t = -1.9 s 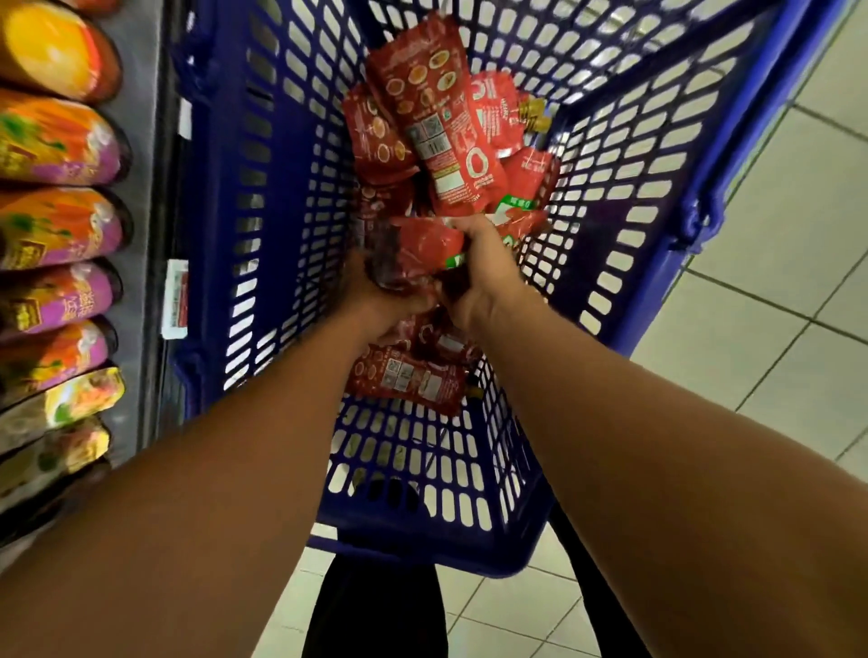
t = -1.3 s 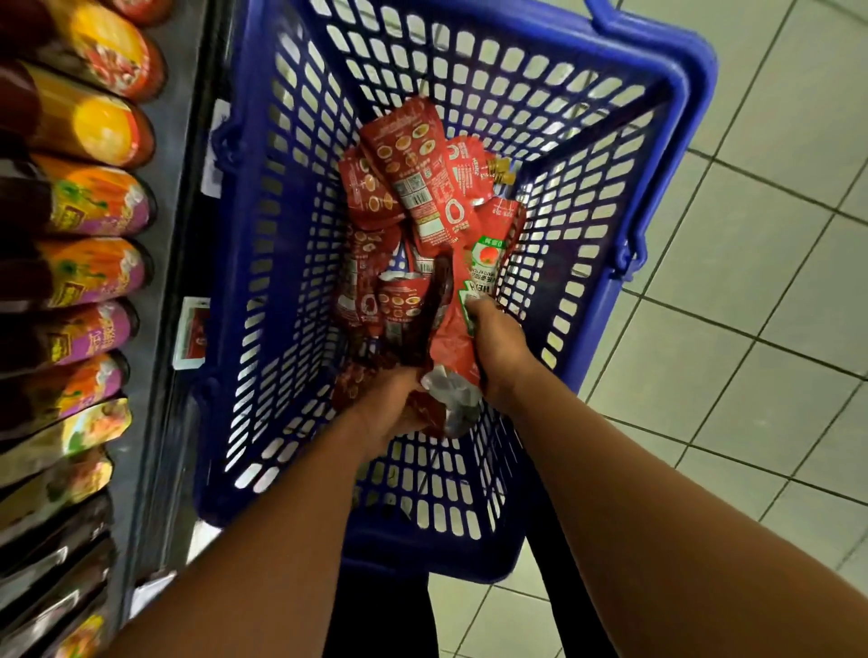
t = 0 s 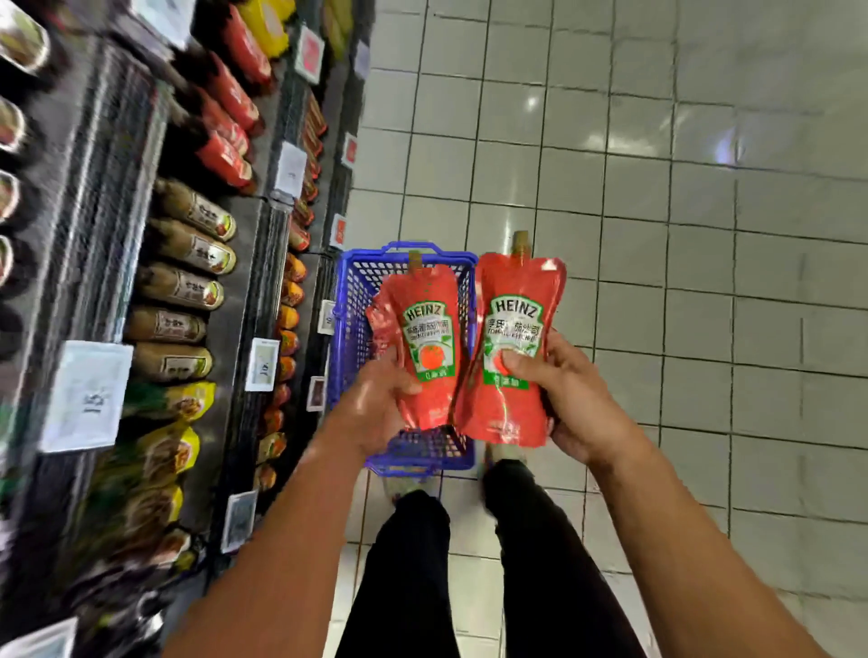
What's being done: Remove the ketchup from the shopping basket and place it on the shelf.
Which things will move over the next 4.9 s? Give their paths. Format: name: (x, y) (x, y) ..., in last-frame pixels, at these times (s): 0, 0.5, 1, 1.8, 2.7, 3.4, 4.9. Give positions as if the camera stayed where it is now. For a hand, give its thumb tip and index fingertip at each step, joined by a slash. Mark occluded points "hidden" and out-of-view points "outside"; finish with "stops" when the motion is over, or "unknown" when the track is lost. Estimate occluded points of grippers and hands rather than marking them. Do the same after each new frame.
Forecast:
red Heinz ketchup pouch: (513, 347) (601, 392) hidden hidden hidden hidden hidden
red Heinz ketchup pouch: (427, 345) (456, 465) hidden hidden hidden hidden hidden
left hand: (421, 395)/(443, 346) (473, 416)/(448, 368) unknown
right hand: (501, 364)/(494, 333) (589, 402)/(557, 350) unknown

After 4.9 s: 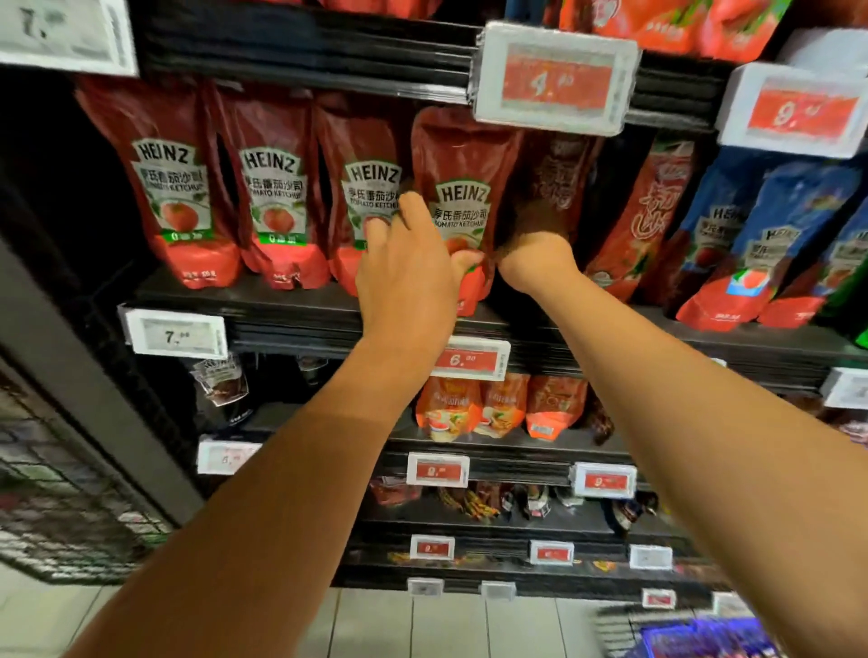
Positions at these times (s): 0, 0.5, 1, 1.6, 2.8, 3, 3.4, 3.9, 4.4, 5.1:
red Heinz ketchup pouch: (458, 210) (469, 185) (477, 167) (469, 178) (501, 169) (501, 169) (501, 169) (501, 169) hidden hidden
left hand: (476, 249)/(414, 213) (446, 208)/(420, 171) (461, 186)/(442, 166) (466, 233)/(428, 174) (460, 297)/(470, 282) (527, 358)/(543, 336) (854, 543)/outside unknown
right hand: (502, 252)/(504, 244) (500, 204)/(513, 187) (485, 178)/(494, 177) (464, 199)/(493, 184) (528, 283)/(548, 274) (647, 347)/(668, 345) outside unknown

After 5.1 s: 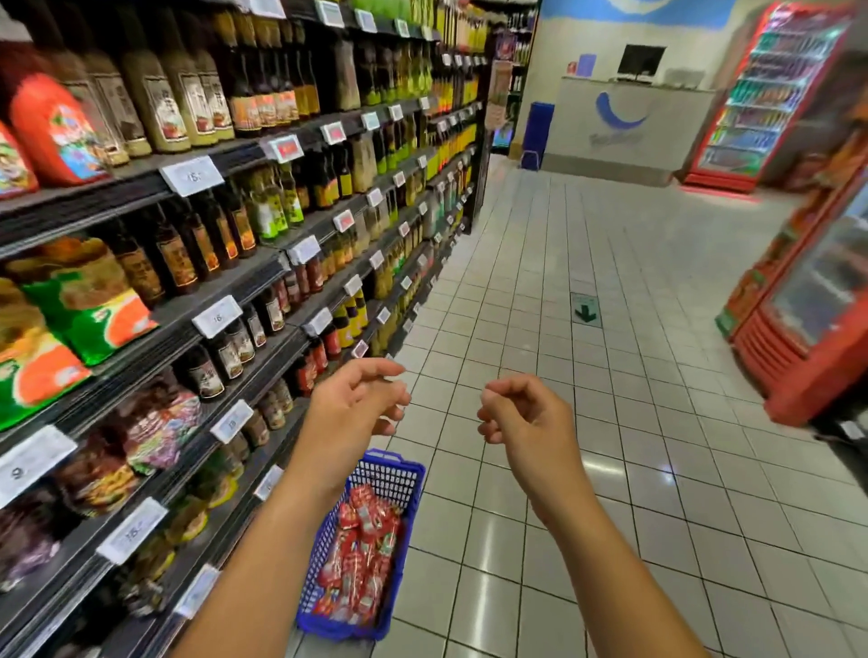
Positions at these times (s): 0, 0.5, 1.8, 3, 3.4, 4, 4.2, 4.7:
red Heinz ketchup pouch: hidden hidden (356, 541) (356, 576) (346, 561) (342, 494) (349, 453) (350, 376)
red Heinz ketchup pouch: hidden hidden (370, 542) hidden (357, 579) (381, 500) (387, 460) (398, 368)
left hand: (398, 386)/(403, 369) (371, 324)/(378, 312) (352, 530)/(355, 525) (356, 582)/(356, 567) (353, 561)/(340, 563) (341, 505)/(345, 515) (341, 465)/(348, 475) (337, 363)/(373, 385)
right hand: (485, 391)/(483, 391) (428, 333)/(427, 331) (378, 527)/(379, 528) (366, 577)/(368, 569) (362, 577)/(372, 575) (368, 507)/(365, 509) (373, 479)/(371, 472) (415, 366)/(387, 373)

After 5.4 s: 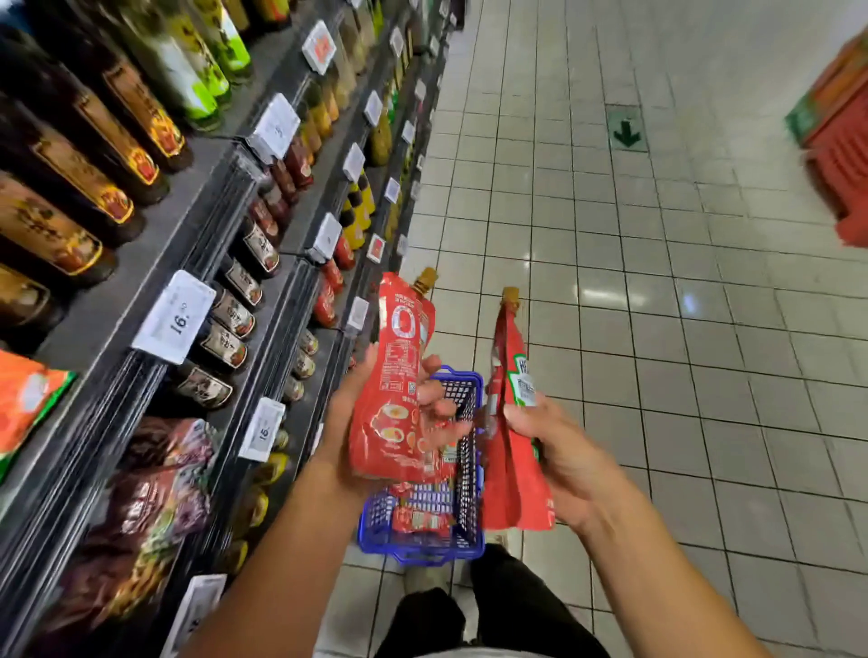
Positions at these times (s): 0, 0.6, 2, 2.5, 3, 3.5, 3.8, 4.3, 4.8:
red Heinz ketchup pouch: (400, 380) (300, 441) hidden hidden hidden hidden hidden hidden hidden
red Heinz ketchup pouch: (515, 418) (429, 406) hidden hidden hidden hidden hidden hidden hidden
left hand: (391, 347)/(449, 364) (299, 425)/(294, 402) unknown
right hand: (493, 418)/(452, 397) (428, 408)/(392, 370) unknown

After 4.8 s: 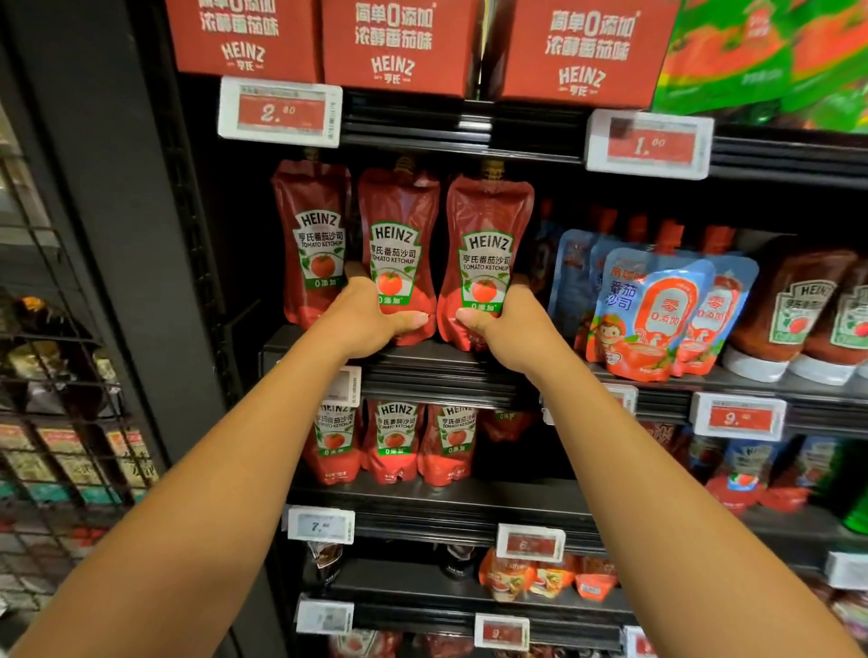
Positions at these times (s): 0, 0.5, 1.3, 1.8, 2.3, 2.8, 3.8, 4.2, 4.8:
left hand: (426, 315)/(392, 308) (430, 311)/(365, 274) (441, 309)/(433, 294) (695, 390)/(700, 389) outside outside outside outside outside
right hand: (457, 307)/(482, 297) (456, 302)/(485, 306) (510, 316)/(537, 291) (770, 417)/(776, 416) outside outside outside outside outside

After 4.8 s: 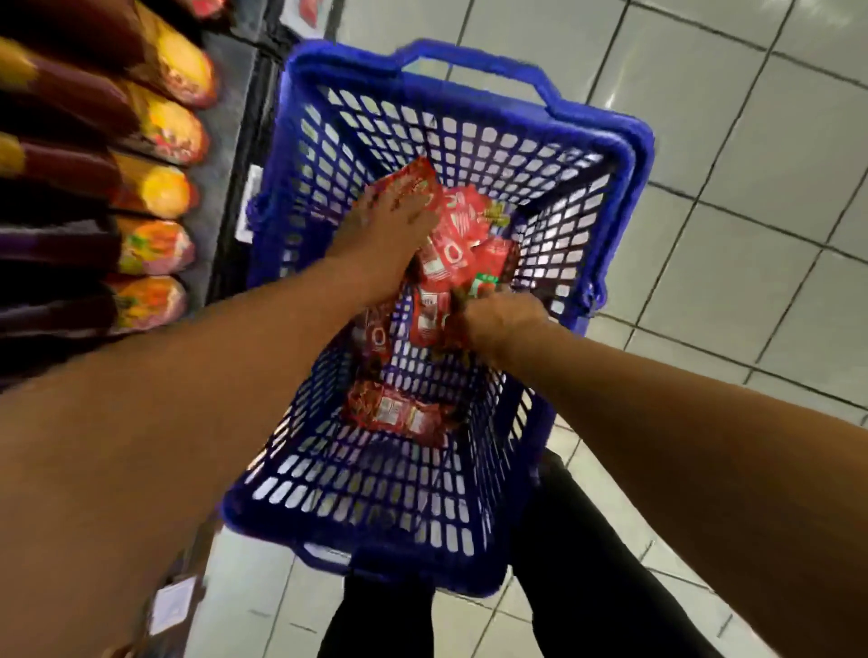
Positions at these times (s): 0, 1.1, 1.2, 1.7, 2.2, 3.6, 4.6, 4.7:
red Heinz ketchup pouch: (431, 224) (405, 373) (407, 375) (403, 369) (359, 426) hidden hidden hidden
red Heinz ketchup pouch: (487, 278) (474, 311) (476, 316) (455, 356) (467, 429) hidden hidden hidden
left hand: (395, 259)/(430, 208) (415, 366)/(416, 373) (410, 369)/(418, 373) (426, 392)/(423, 369) (373, 494)/(375, 434) unknown
right hand: (475, 334)/(466, 311) (476, 321)/(455, 260) (476, 319)/(453, 263) (469, 364)/(468, 333) (442, 486)/(460, 461) unknown

